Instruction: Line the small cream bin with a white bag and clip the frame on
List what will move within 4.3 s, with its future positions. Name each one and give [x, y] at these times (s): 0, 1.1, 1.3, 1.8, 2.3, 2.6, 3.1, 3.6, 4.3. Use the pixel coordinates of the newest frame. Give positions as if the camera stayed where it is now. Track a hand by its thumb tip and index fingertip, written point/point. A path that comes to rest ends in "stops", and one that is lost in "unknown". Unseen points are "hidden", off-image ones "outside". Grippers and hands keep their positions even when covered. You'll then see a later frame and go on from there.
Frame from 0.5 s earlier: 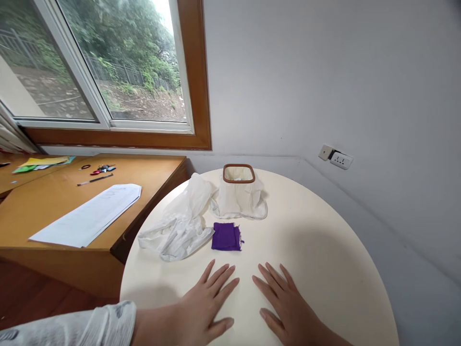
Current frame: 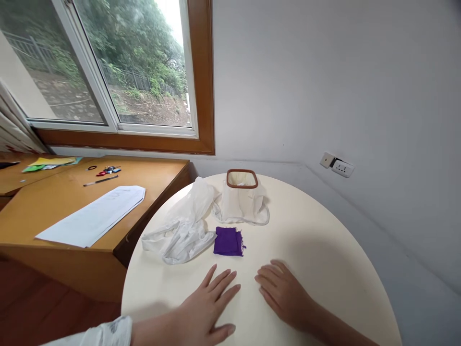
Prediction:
brown bin rim frame: [242, 179] [246, 179] [249, 183] [245, 194] [243, 193] [243, 192] [244, 191] [248, 187] [285, 180]
small cream bin with white liner: [243, 199] [244, 199] [247, 203] [246, 217] [245, 216] [246, 215] [246, 217] [246, 216] [249, 214]
folded purple cloth: [228, 241] [229, 241] [229, 247] [227, 252] stops
left hand: [230, 330]/[243, 288] [239, 257]/[241, 254] [238, 265]/[241, 262] [234, 208]/[216, 177] [242, 215]/[228, 178] [242, 215]/[228, 180] [244, 214]/[226, 179] [243, 217]/[232, 183] [243, 215]/[235, 187]
right hand: [264, 286]/[254, 278] [248, 190]/[248, 191] [251, 195]/[252, 195] [251, 208]/[250, 210] [246, 205]/[243, 209] [245, 206]/[244, 209] [247, 203]/[245, 205] [252, 196]/[250, 198] [281, 194]/[281, 194]

